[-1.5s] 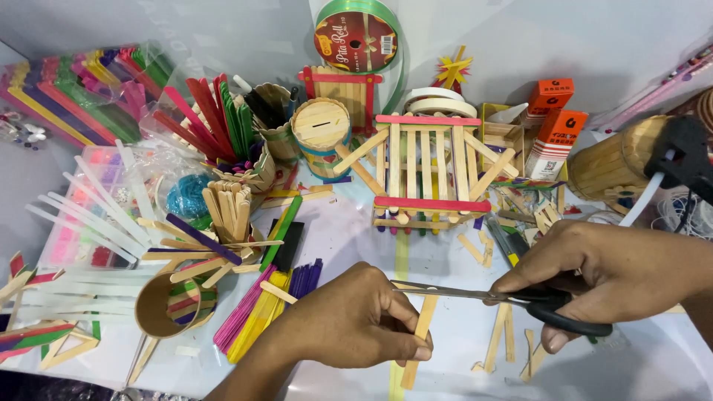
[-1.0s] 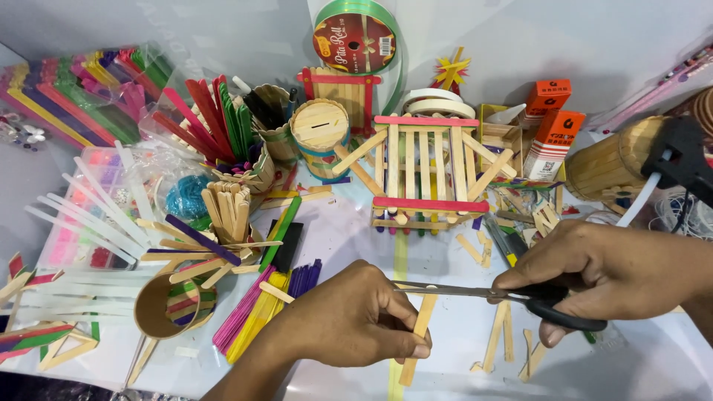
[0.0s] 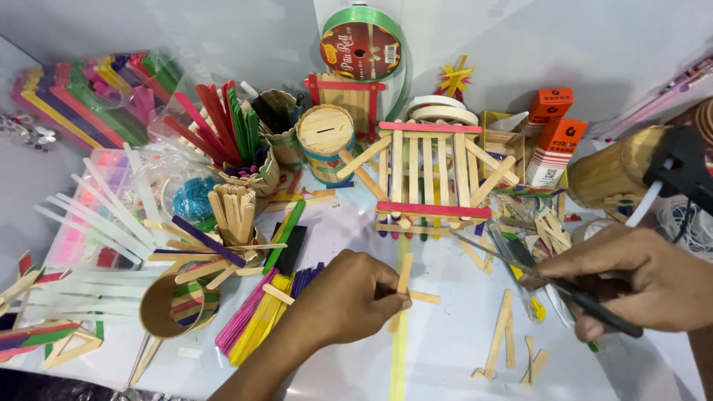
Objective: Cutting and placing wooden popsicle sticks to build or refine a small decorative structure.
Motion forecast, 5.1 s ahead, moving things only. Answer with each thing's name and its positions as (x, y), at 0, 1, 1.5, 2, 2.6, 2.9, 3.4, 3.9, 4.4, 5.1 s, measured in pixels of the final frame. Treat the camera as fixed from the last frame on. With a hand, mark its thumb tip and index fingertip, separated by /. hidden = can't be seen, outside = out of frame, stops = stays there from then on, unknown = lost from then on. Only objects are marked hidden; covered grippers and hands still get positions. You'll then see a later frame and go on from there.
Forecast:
black-handled scissors: (548, 280) (448, 148) stops
trimmed plain popsicle stick: (401, 292) (404, 279) (399, 275) (394, 270) (400, 271) (401, 280) (406, 289) (414, 294) (413, 311) (401, 263)
plain wooden popsicle stick: hidden hidden hidden (232, 222) (365, 245) (424, 281) (417, 293) (423, 298) (416, 317) (408, 256)
left hand: (409, 299)/(373, 316) (417, 289)/(401, 301) (412, 281)/(388, 284) (408, 277)/(363, 292) (406, 268)/(403, 284) (411, 278)/(401, 301) (408, 295)/(397, 315) (415, 291)/(394, 311) (424, 304)/(415, 314) (412, 276)/(416, 268)
right hand: (574, 332)/(525, 277) (473, 173)/(459, 153) (299, 254)/(289, 226) (250, 191)/(249, 196) (392, 178)/(383, 179) (437, 247)/(424, 238) (424, 260)/(416, 259) (429, 256)/(423, 254) (454, 281)/(427, 271) (440, 280)/(429, 277)

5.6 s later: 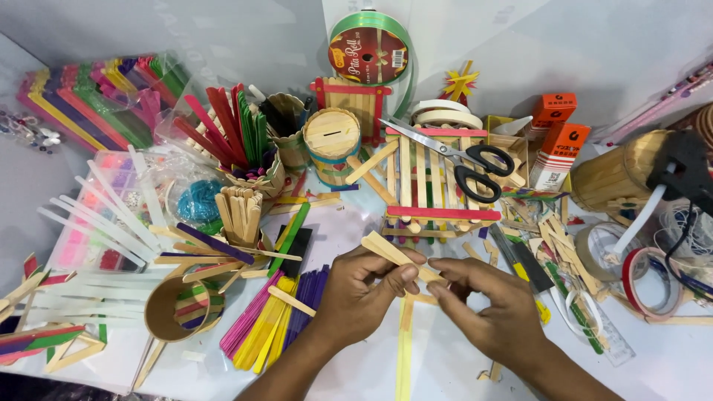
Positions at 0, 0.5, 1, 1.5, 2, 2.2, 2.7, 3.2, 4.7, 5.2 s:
trimmed plain popsicle stick: (401, 262) (404, 258) (411, 274) (423, 277) (441, 281) (437, 281) (434, 281) (424, 276) stops
plain wooden popsicle stick: (405, 258) (402, 255) (407, 271) (420, 271) (334, 299) (289, 302) (284, 318) stops
pale wooden popsicle stick: hidden hidden hidden hidden hidden hidden (160, 243) (271, 222) (415, 269) (416, 270)
left hand: (413, 269)/(417, 284) (402, 256)/(420, 277) (412, 271)/(403, 284) (417, 279)/(418, 278) (336, 304)/(319, 320) (309, 303)/(279, 322) (155, 235)/(174, 226) (220, 212)/(207, 196) (374, 264)/(391, 259) (377, 267)/(391, 259)
right hand: (432, 289)/(432, 267) (432, 284)/(435, 265) (424, 288)/(428, 278) (436, 289)/(430, 284) (442, 290)/(436, 275) (441, 295)/(435, 278) (439, 293)/(432, 283) (440, 297)/(435, 278) (459, 281)/(461, 259) (457, 283)/(461, 261)

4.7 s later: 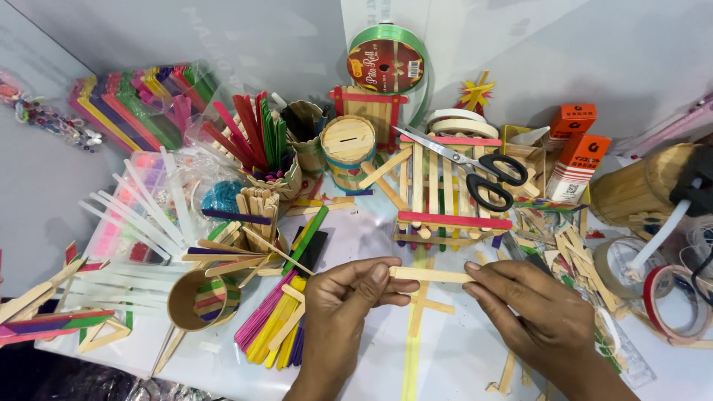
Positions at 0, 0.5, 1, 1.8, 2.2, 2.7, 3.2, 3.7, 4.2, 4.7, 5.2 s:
trimmed plain popsicle stick: (431, 276) (432, 276) (434, 277) (429, 276) (428, 275) (428, 275) (427, 276) (417, 282) (419, 274) (417, 273) (404, 270)
pale wooden popsicle stick: (426, 274) (427, 275) (432, 275) (424, 275) (425, 273) (425, 273) (424, 274) (415, 280) (417, 273) (414, 271) (402, 268)
left hand: (385, 267)/(402, 262) (387, 269)/(402, 263) (408, 285)/(405, 262) (409, 274)/(408, 267) (409, 276)/(380, 242) (407, 274)/(382, 241) (405, 274)/(384, 242) (429, 281)/(433, 280) (431, 277)/(443, 282) (423, 276)/(432, 275) (411, 272)/(415, 273)
right hand: (469, 288)/(472, 266) (467, 290)/(472, 268) (466, 290)/(470, 267) (468, 294)/(476, 266) (468, 289)/(473, 268) (467, 293)/(473, 269) (464, 291)/(469, 269) (457, 297)/(458, 275) (462, 294)/(468, 270) (462, 303)/(485, 263) (505, 195)/(507, 166)

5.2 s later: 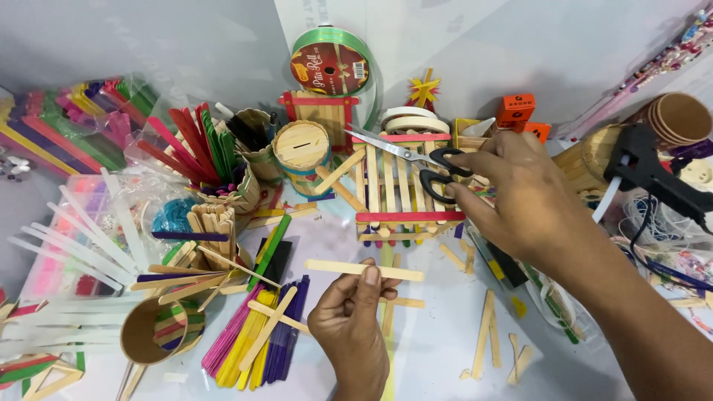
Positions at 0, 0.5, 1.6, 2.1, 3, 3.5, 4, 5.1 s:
black-handled scissors: (420, 158) (423, 156) (412, 273) (415, 272) (419, 270) (420, 268) (428, 267) (467, 231)
trimmed plain popsicle stick: (367, 271) (352, 254) (342, 237) (346, 240) (351, 240) (351, 240) (354, 237) (431, 319)
pale wooden popsicle stick: (364, 270) (349, 253) (341, 236) (345, 239) (349, 239) (350, 239) (352, 236) (431, 318)
left hand: (373, 272)/(378, 273) (358, 252)/(367, 256) (349, 237)/(359, 248) (352, 238)/(364, 246) (356, 239)/(368, 248) (358, 236)/(370, 247) (358, 236)/(370, 250) (438, 327)/(423, 341)
right hand: (455, 187)/(454, 159) (442, 184)/(434, 142) (407, 320)/(405, 279) (406, 317)/(404, 276) (406, 312)/(407, 274) (402, 307)/(409, 268) (406, 310)/(417, 269) (440, 282)/(447, 241)

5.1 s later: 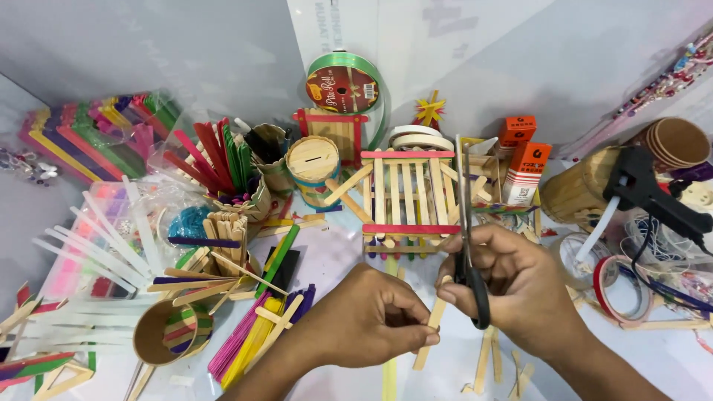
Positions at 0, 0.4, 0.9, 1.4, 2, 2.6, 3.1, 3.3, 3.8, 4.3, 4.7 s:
black-handled scissors: (467, 245) (496, 229) (483, 296) (474, 298) (472, 299) (472, 299) (467, 297) (468, 297) (468, 298) (466, 297) (472, 291)
trimmed plain popsicle stick: (431, 329) (419, 288) (405, 288) (408, 291) (409, 291) (409, 288) (406, 289) (406, 289) (406, 291) (405, 290) (406, 297)
pale wooden popsicle stick: (431, 327) (419, 287) (408, 287) (411, 288) (412, 289) (411, 286) (408, 288) (408, 288) (408, 288) (407, 289) (407, 295)
left hand: (438, 337)/(423, 350) (417, 293)/(417, 296) (402, 293)/(400, 305) (406, 296)/(403, 307) (407, 296)/(404, 307) (404, 295)/(402, 302) (402, 296)/(400, 303) (402, 297)/(400, 304) (401, 297)/(400, 306) (401, 298)/(399, 307) (400, 303)/(399, 315)
right hand: (440, 293)/(448, 253) (453, 270)/(473, 234) (477, 336)/(464, 301) (468, 337)/(455, 306) (468, 338)/(455, 305) (466, 333)/(455, 306) (463, 336)/(452, 305) (464, 337)/(450, 305) (464, 338)/(450, 306) (463, 339)/(452, 306) (467, 332)/(455, 295)

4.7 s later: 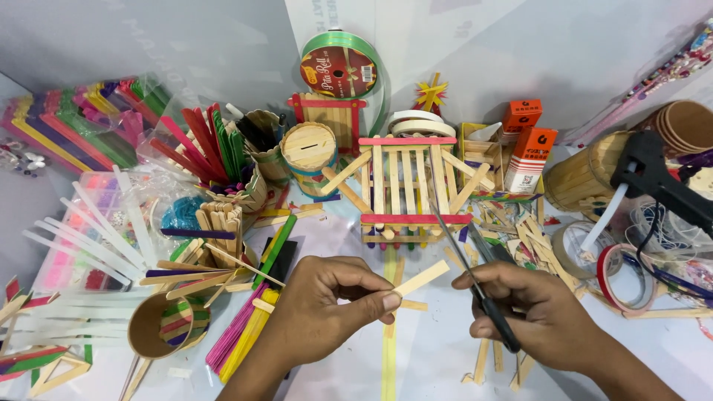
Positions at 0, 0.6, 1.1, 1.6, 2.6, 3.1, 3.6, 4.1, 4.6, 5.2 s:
black-handled scissors: (475, 283) (534, 242) (527, 246) (476, 277) (409, 170) stops
trimmed plain popsicle stick: (405, 288) (389, 284) (395, 297) stops
pale wooden popsicle stick: (407, 287) (389, 283) (392, 295) (387, 296) (387, 296) (387, 296) (391, 294) (397, 288) (404, 283) (389, 278)
tan wooden popsicle stick: hidden hidden hidden hidden (187, 224) (297, 256) (325, 264) (322, 264) (352, 269) (379, 276)
left hand: (400, 297)/(399, 308) (383, 295)/(382, 289) (379, 292)/(375, 280) (195, 216)/(191, 222) (138, 191)/(133, 191) (252, 226)/(242, 219) (280, 239)/(274, 232) (278, 238)/(270, 230) (313, 253)/(303, 245) (350, 266)/(351, 264)
right hand: (468, 324)/(456, 286) (510, 284)/(512, 241) (505, 274)/(506, 239) (474, 319)/(469, 268) (435, 197)/(419, 171) (402, 307)/(397, 298) (405, 294)/(405, 293) (412, 294)/(411, 286) (415, 294)/(420, 284) (403, 283)/(412, 277)

